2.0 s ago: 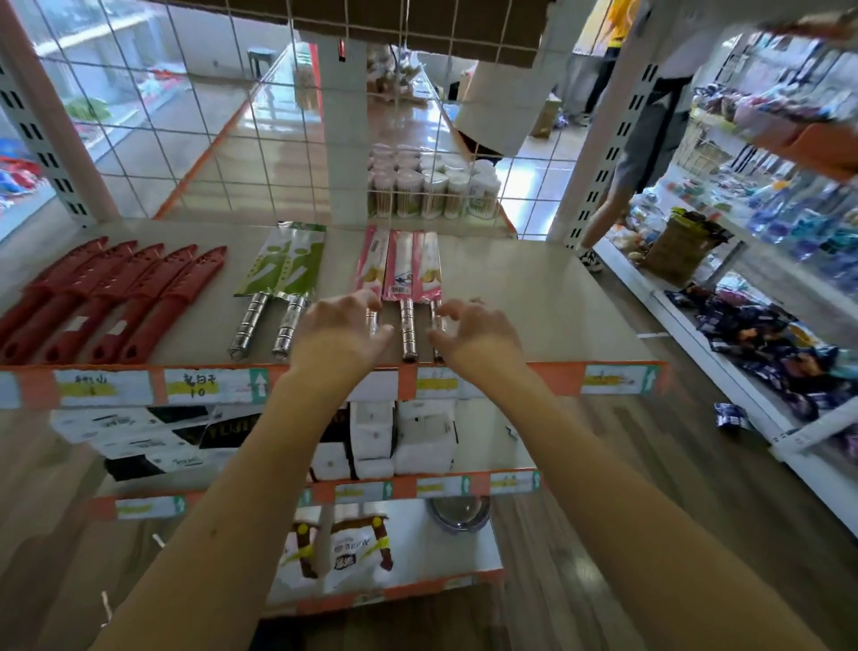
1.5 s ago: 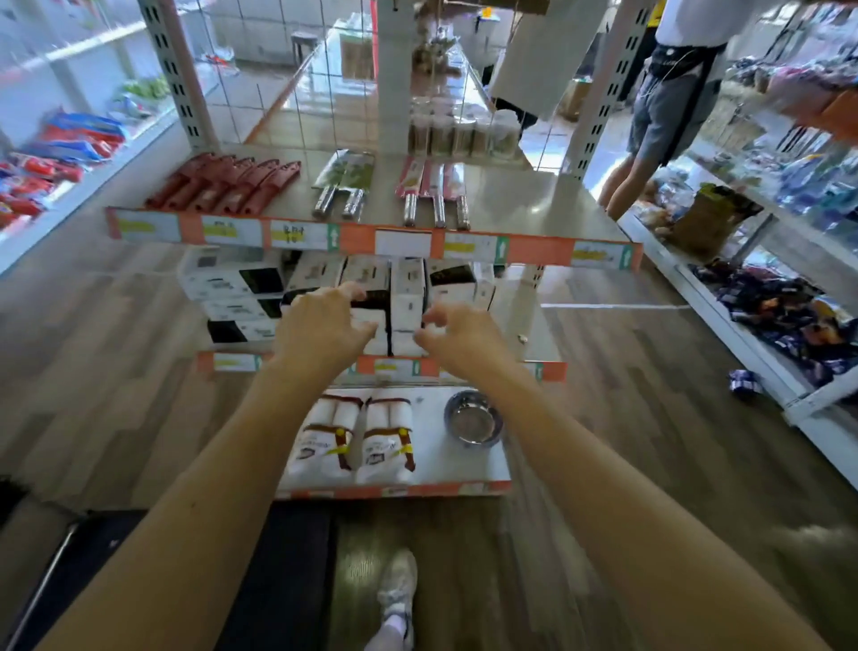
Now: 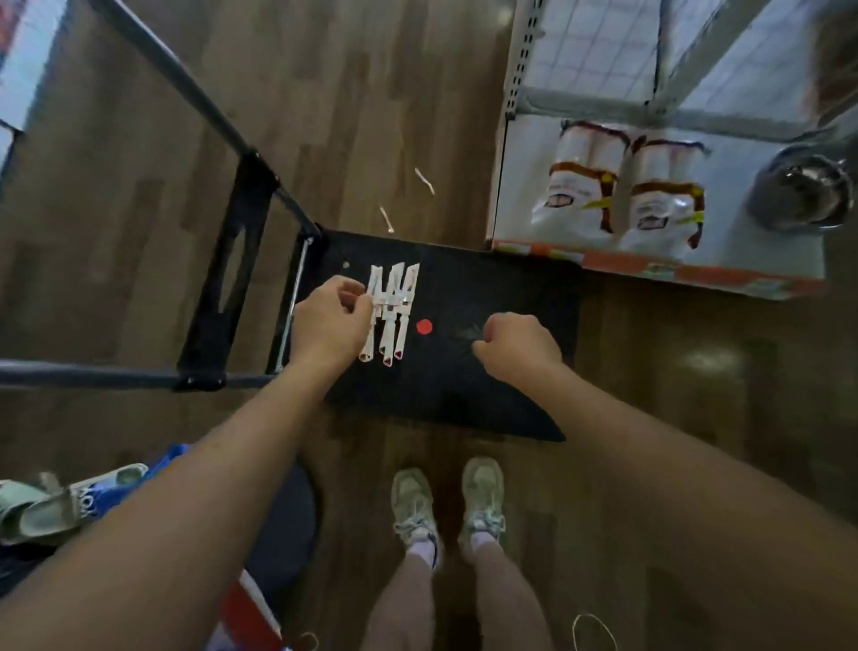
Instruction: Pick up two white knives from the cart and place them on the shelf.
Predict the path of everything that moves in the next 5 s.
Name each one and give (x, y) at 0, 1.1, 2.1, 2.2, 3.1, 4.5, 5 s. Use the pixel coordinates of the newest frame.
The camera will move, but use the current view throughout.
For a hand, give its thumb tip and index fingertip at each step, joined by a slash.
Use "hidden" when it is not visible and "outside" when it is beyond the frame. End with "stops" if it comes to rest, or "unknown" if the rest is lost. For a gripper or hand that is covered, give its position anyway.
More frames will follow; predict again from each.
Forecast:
white sheathed knife: (391, 309) (391, 309) (406, 211) (415, 190) hidden hidden hidden
white sheathed knife: (406, 309) (406, 309) (453, 206) (458, 184) hidden hidden hidden
left hand: (368, 289)/(363, 283) (394, 336)/(385, 340) (423, 249)/(422, 248) (434, 229)/(435, 228) unknown
right hand: (474, 339)/(484, 339) (398, 335)/(405, 337) (436, 244)/(439, 249) (440, 225)/(443, 233) unknown

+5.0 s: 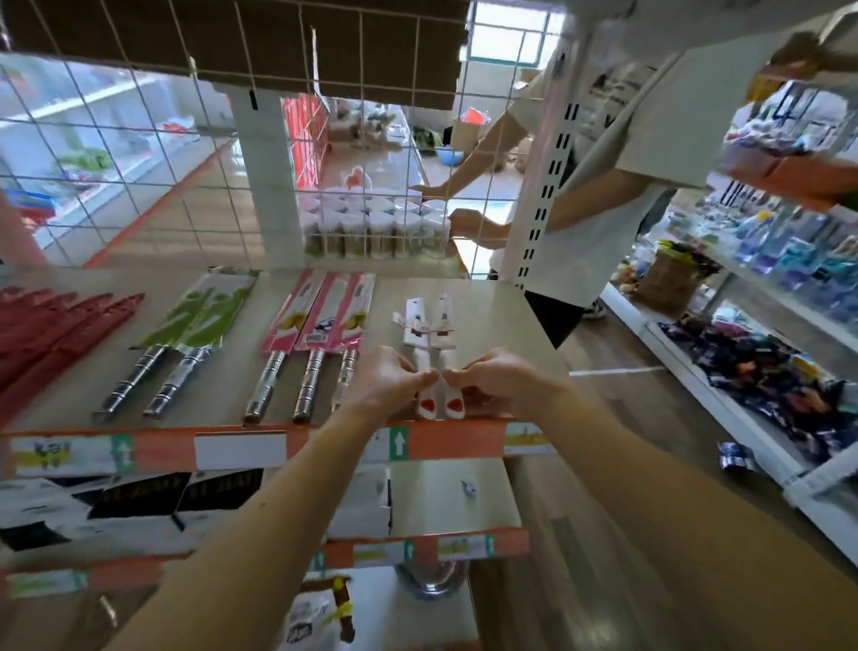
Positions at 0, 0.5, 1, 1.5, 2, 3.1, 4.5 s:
left hand: (444, 368)/(426, 396) (442, 372)/(415, 369) (438, 372)/(414, 385) (435, 370)/(416, 379) (424, 369)/(410, 346) (233, 585)/(251, 533) outside
right hand: (438, 376)/(445, 389) (431, 370)/(447, 385) (434, 374)/(453, 381) (434, 374)/(450, 391) (435, 366)/(452, 364) (344, 581)/(360, 550) outside

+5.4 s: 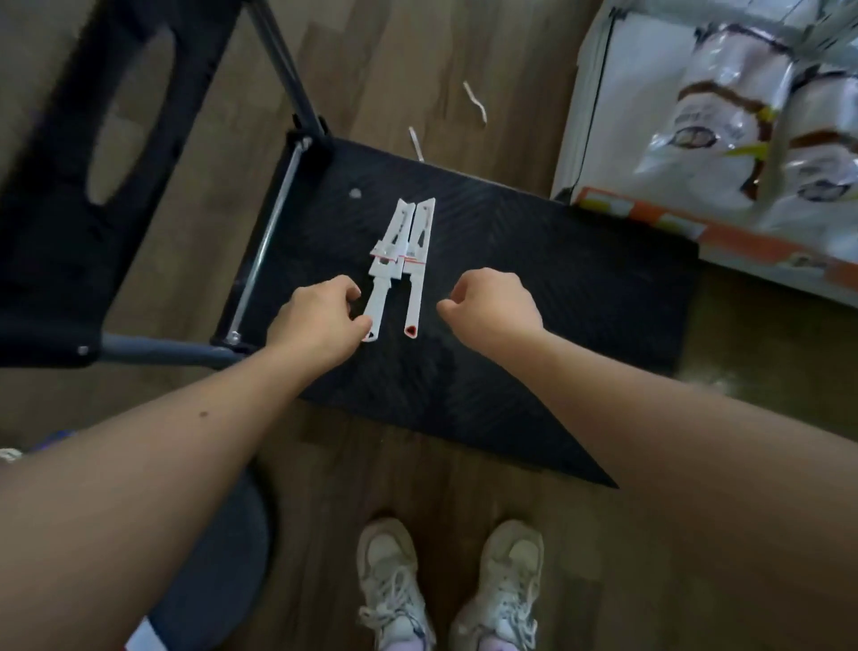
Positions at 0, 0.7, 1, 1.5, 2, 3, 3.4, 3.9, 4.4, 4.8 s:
white sheathed knife: (383, 270) (379, 285) (385, 283) (402, 286) (495, 28) hidden hidden hidden hidden hidden
white sheathed knife: (417, 267) (415, 270) (427, 283) (448, 288) (544, 128) hidden hidden hidden hidden hidden
left hand: (371, 313)/(358, 291) (388, 318)/(367, 299) (394, 315)/(377, 312) (404, 318)/(386, 314) (463, 198)/(429, 179) unknown
right hand: (444, 296)/(449, 306) (403, 303)/(423, 290) (421, 317)/(436, 323) (441, 323)/(452, 323) (512, 201)/(534, 203) unknown

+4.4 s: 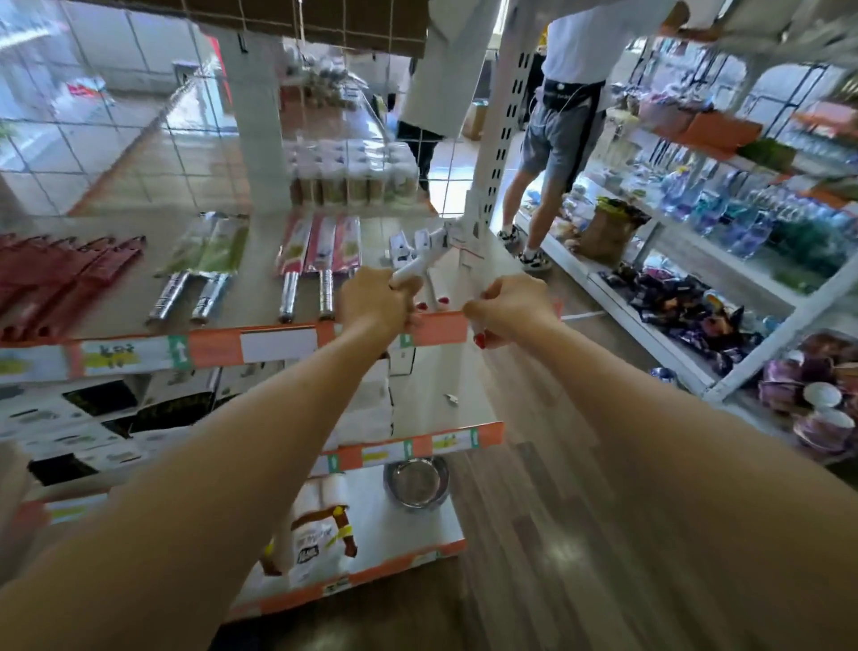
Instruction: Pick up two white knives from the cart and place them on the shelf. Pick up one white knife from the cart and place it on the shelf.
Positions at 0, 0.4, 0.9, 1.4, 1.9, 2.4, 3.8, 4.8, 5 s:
white sheathed knife: (421, 262) (454, 234) (466, 253) (476, 253) (475, 250) (475, 249) (443, 300) hidden hidden
white sheathed knife: (475, 275) (484, 235) (480, 257) (481, 258) (478, 258) (477, 261) (478, 269) stops
left hand: (417, 281)/(415, 298) (444, 251)/(449, 269) (467, 269)/(458, 285) (486, 288)/(465, 281) (478, 280)/(464, 279) (482, 277)/(470, 284) (345, 423)/(331, 393) outside outside
right hand: (468, 307)/(473, 318) (480, 270)/(489, 270) (482, 283)/(491, 288) (484, 288)/(497, 288) (477, 279)/(493, 282) (478, 282)/(482, 279) (418, 426)/(428, 412) outside outside

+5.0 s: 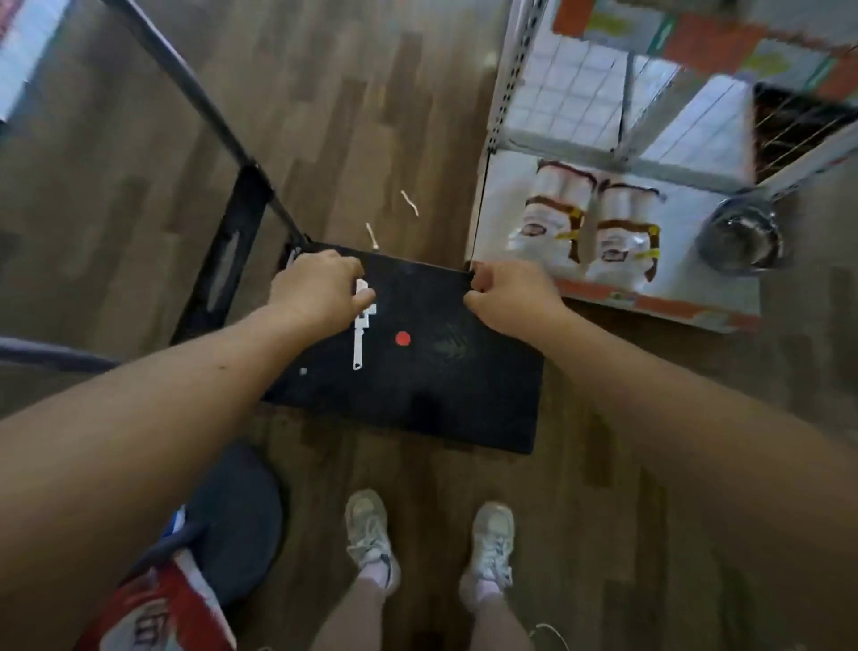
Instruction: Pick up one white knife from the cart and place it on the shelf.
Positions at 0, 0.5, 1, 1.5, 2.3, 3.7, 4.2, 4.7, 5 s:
white sheathed knife: (361, 323) (361, 323) (363, 326) (382, 290) outside hidden hidden hidden hidden
left hand: (376, 284)/(360, 275) (378, 346)/(357, 337) (359, 340)/(348, 332) (379, 309)/(375, 304) (593, 72)/(578, 55) unknown
right hand: (461, 288)/(466, 287) (417, 350)/(421, 334) (422, 347)/(425, 334) (435, 311)/(443, 296) (741, 165)/(738, 131) unknown

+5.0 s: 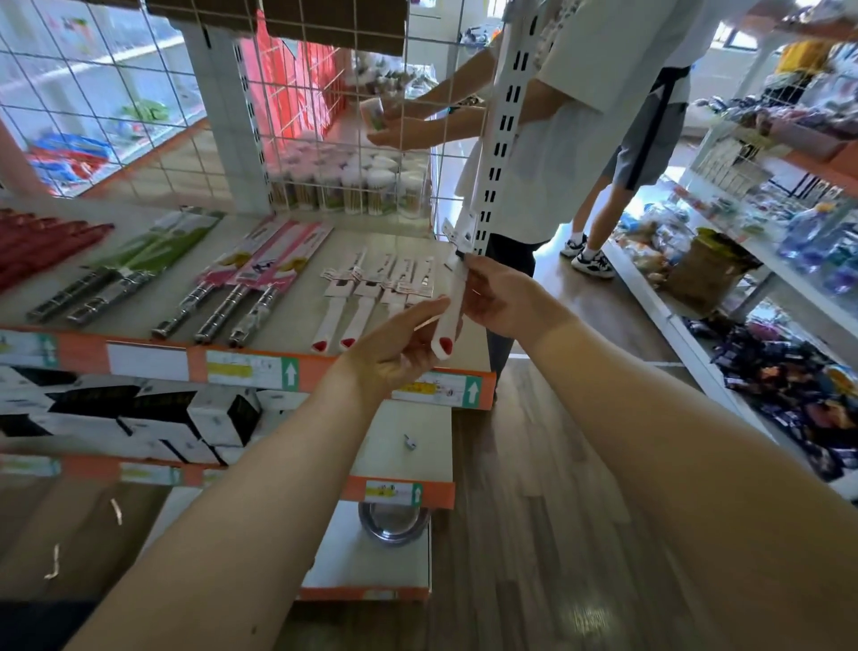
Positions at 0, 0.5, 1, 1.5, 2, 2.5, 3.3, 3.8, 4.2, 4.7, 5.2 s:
white sheathed knife: (454, 286) (453, 305) (448, 309) (447, 310) (443, 297) stops
left hand: (452, 302)/(456, 300) (392, 276)/(394, 267) (392, 308)/(397, 300) (390, 312)/(396, 301) (399, 330)/(406, 304) (397, 341)/(400, 309) (398, 348)/(399, 315) (356, 305)/(362, 281) (353, 325)/(363, 297) (362, 331)/(374, 305) (363, 296)/(361, 269)
right hand: (457, 261)/(456, 268) (453, 283)/(458, 291) (453, 288)/(468, 296) (452, 284)/(459, 280) (417, 317)/(423, 302) (417, 332)/(429, 302) (415, 328)/(428, 301) (407, 315)/(422, 294) (422, 318)/(431, 299) (425, 323)/(432, 304) (417, 303)/(417, 299)

